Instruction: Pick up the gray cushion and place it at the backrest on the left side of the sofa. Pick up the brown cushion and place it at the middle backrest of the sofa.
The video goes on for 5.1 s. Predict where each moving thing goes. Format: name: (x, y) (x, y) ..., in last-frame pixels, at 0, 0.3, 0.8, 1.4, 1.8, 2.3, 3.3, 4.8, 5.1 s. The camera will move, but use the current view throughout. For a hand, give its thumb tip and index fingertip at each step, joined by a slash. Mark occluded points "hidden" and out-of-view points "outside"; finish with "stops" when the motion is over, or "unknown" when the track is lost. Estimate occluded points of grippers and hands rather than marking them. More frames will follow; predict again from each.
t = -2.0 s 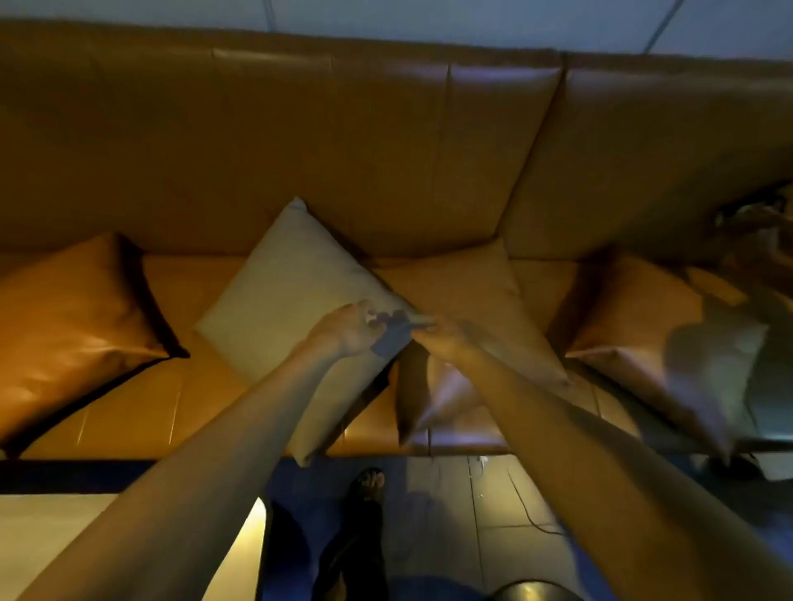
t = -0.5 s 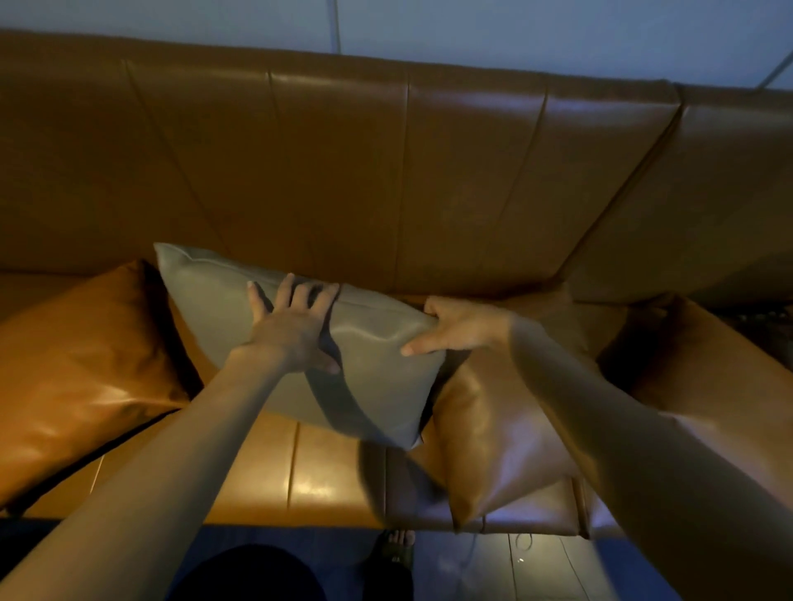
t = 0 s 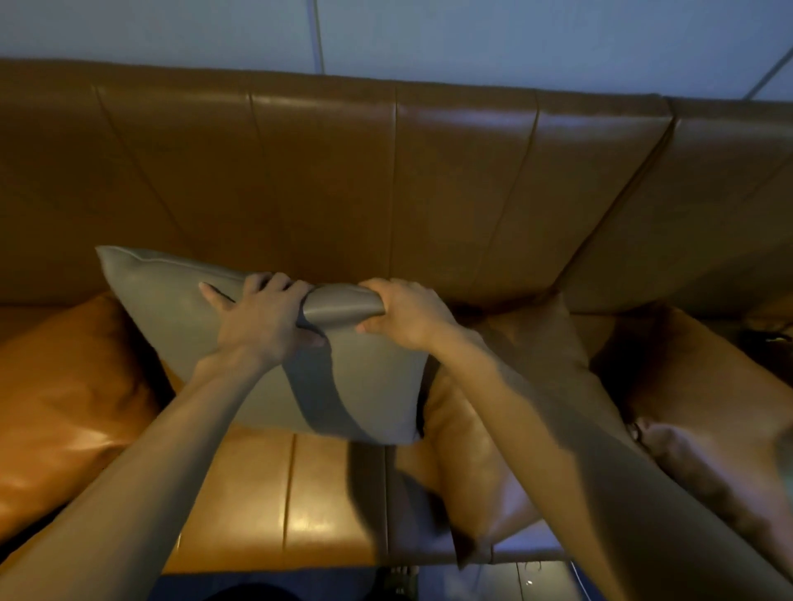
gray cushion: (283, 353) (275, 324) (281, 313) (268, 303) (265, 293) (288, 299) stops
brown leather cushion: (514, 415) (514, 415) (514, 415) (514, 415) (514, 415) (511, 422) (509, 376) (505, 299) (505, 299)
left hand: (327, 330)/(315, 286) (315, 298)/(305, 265) (310, 266)/(293, 232) (297, 258)/(272, 251) (322, 248)/(306, 206) (432, 329)/(419, 330) (461, 280)/(423, 277) (511, 257)/(501, 230) (633, 313)/(635, 313)
right hand: (355, 323)/(356, 285) (339, 294)/(341, 259) (351, 251)/(371, 238) (344, 237)/(357, 245) (394, 227)/(423, 232) (531, 328)/(552, 331) (588, 292)/(612, 315) (639, 309)/(637, 313) (697, 389)/(713, 398)

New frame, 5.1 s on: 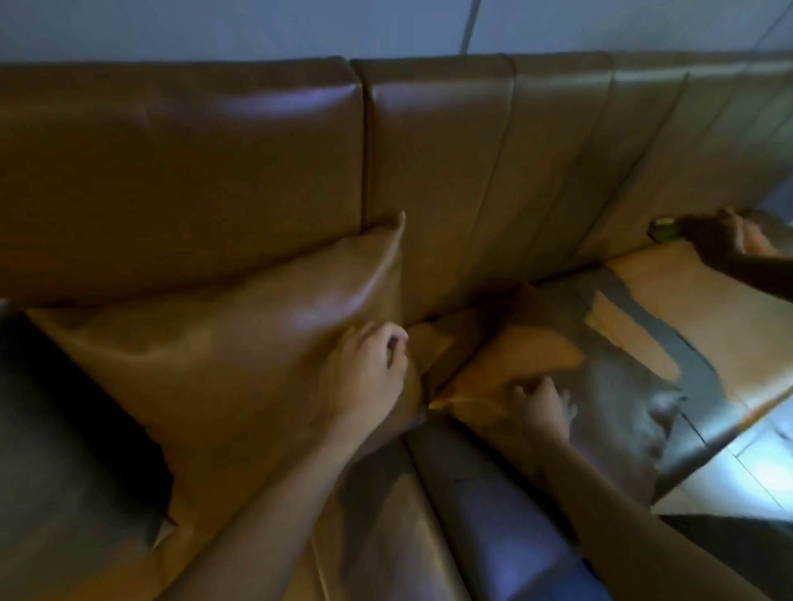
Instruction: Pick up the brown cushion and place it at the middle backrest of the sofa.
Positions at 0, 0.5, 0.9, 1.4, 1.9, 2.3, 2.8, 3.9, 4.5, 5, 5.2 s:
tan leather cushion: (564, 390) (566, 409) (557, 409) (552, 410) (511, 299) (473, 321) (471, 335) (483, 302) (500, 300) (503, 292) (503, 292)
left hand: (406, 342)/(412, 338) (476, 381)/(454, 368) (529, 371)/(478, 348) (525, 375)/(483, 351) (491, 323)/(438, 297) (462, 356)/(423, 339) (457, 285)/(413, 306) (457, 289)/(408, 295) (420, 277)/(399, 233) (379, 273)/(361, 245) (309, 271)/(313, 269)
right hand: (521, 387)/(539, 388) (607, 396)/(651, 446) (611, 397)/(653, 452) (636, 387)/(628, 410) (598, 324)/(595, 325) (559, 304)/(570, 309) (535, 352)/(522, 388) (524, 322)/(514, 359) (450, 275)/(482, 236) (443, 258)/(455, 242) (352, 242)/(360, 234)

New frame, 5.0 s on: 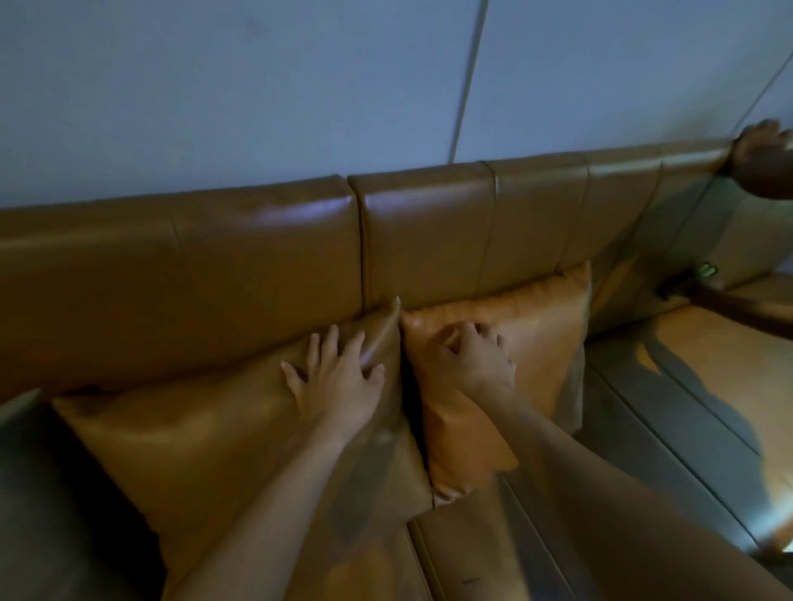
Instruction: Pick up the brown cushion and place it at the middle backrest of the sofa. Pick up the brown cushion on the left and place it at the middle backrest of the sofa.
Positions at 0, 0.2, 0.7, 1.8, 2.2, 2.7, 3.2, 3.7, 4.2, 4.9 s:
left hand: (374, 359)/(360, 331) (305, 362)/(311, 359) outside unknown
right hand: (437, 342)/(451, 325) (347, 334)/(357, 324) outside outside outside outside outside outside outside outside

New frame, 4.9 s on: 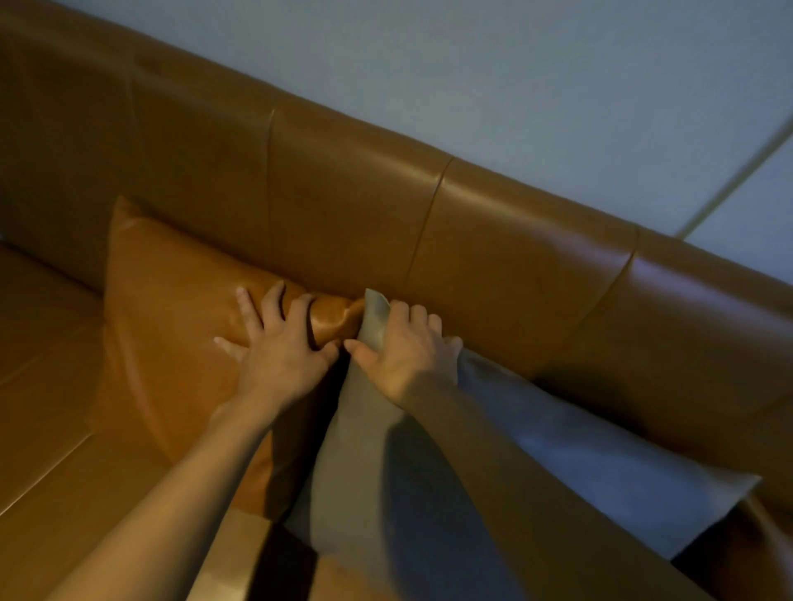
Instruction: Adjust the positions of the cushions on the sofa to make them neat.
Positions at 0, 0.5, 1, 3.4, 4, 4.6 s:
orange leather cushion: (211, 359) (291, 389) (291, 389) hidden hidden hidden
left hand: (335, 337)/(309, 292) (627, 403)/(620, 389) (786, 540)/(715, 454) outside outside outside
right hand: (349, 337)/(387, 308) (627, 406)/(617, 412) outside outside outside outside

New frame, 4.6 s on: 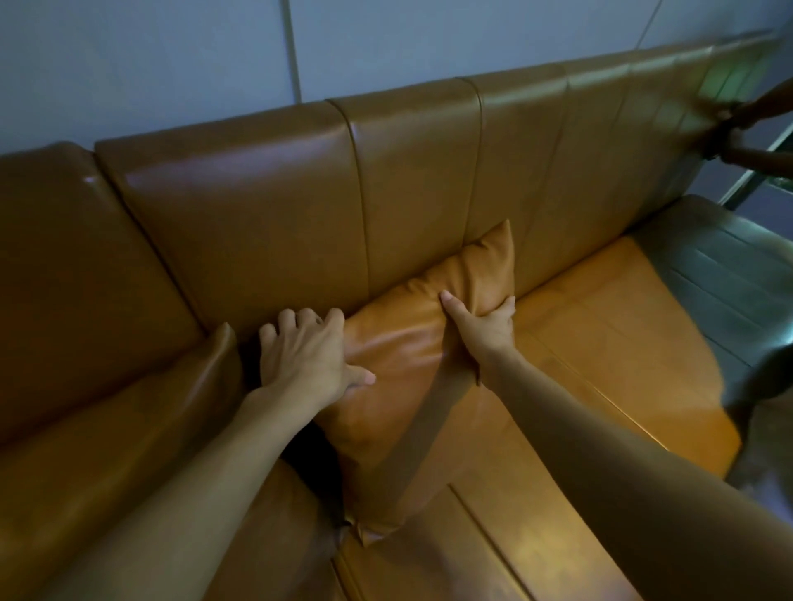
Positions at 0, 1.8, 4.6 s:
brown leather cushion: (143, 483) (168, 515) (74, 596)
tan leather cushion: (415, 378) (396, 364) (378, 388)
left hand: (378, 367)/(338, 322) (253, 382)/(219, 353) outside
right hand: (443, 288)/(511, 296) (481, 266)/(493, 294) (66, 402)/(110, 327)

